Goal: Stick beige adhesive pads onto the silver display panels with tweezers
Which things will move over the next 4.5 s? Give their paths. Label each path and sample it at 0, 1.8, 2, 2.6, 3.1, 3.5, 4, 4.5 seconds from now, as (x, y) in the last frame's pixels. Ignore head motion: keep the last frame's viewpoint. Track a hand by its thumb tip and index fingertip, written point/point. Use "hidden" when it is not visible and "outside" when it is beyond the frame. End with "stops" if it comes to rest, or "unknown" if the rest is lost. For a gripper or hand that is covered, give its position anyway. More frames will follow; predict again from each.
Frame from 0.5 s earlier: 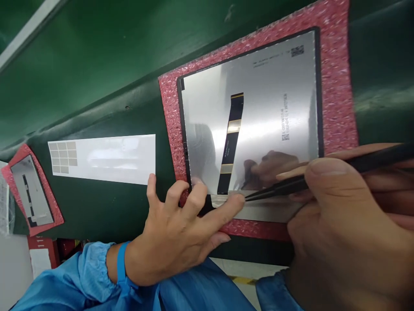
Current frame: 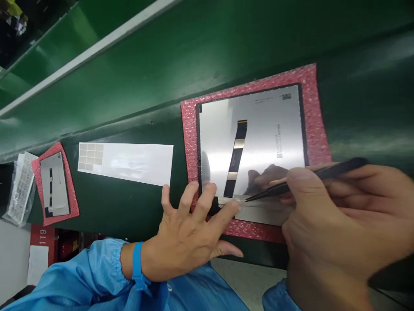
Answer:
black tweezers: (307, 179) hidden hidden hidden (178, 156) (132, 162) (136, 160) (135, 160)
silver display panel on pink bubble wrap: (251, 153) hidden (78, 191) stops

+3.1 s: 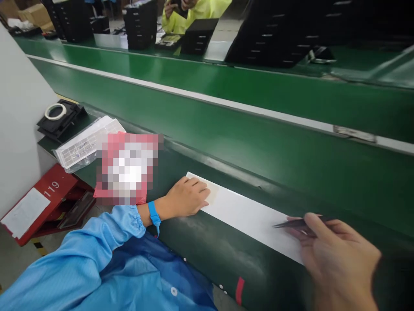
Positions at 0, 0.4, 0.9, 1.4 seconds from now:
black tweezers: (300, 222) (245, 193) (249, 194) (249, 194)
left hand: (207, 203)/(205, 195) (213, 206)/(213, 192) stops
right hand: (292, 215)/(311, 223) (242, 185)/(246, 191) (241, 191)/(248, 195) (242, 191)/(249, 195)

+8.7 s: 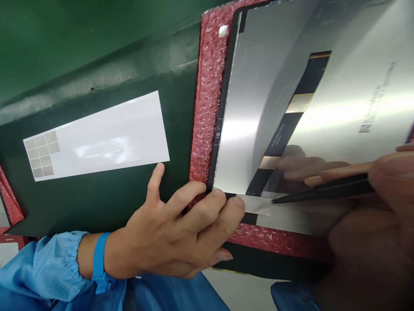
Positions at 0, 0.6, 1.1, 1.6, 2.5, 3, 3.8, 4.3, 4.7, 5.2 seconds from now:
black tweezers: hidden hidden outside (392, 162) hidden hidden (155, 137) (95, 141) stops
silver display panel on pink bubble wrap: (314, 121) (314, 121) (314, 121) (314, 121) hidden outside outside stops
beige adhesive pad: (257, 206) (266, 197) (251, 199) (251, 199) hidden hidden hidden hidden hidden hidden
left hand: (229, 246)/(236, 203) (246, 258)/(259, 195) (233, 260)/(254, 205) (218, 223)/(219, 188) (374, 228)/(292, 221) outside/(12, 213) (105, 177)/(98, 161) (100, 179)/(94, 161) stops

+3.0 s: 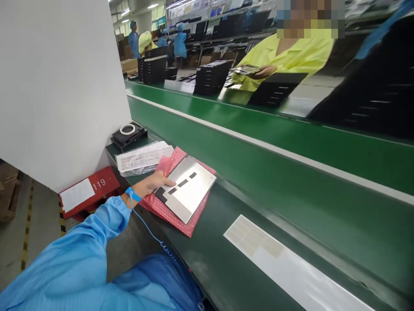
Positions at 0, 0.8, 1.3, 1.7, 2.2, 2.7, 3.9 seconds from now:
black tweezers: hidden outside (353, 273) (356, 274) (355, 273) (352, 271) outside
beige adhesive pad: hidden hidden hidden hidden (292, 262) (292, 262) (403, 304)
left hand: (184, 185)/(177, 186) (278, 266)/(274, 250) (284, 267)/(288, 253) (284, 268)/(288, 253) (284, 268)/(289, 253) (285, 269)/(289, 253) (270, 255)/(277, 241)

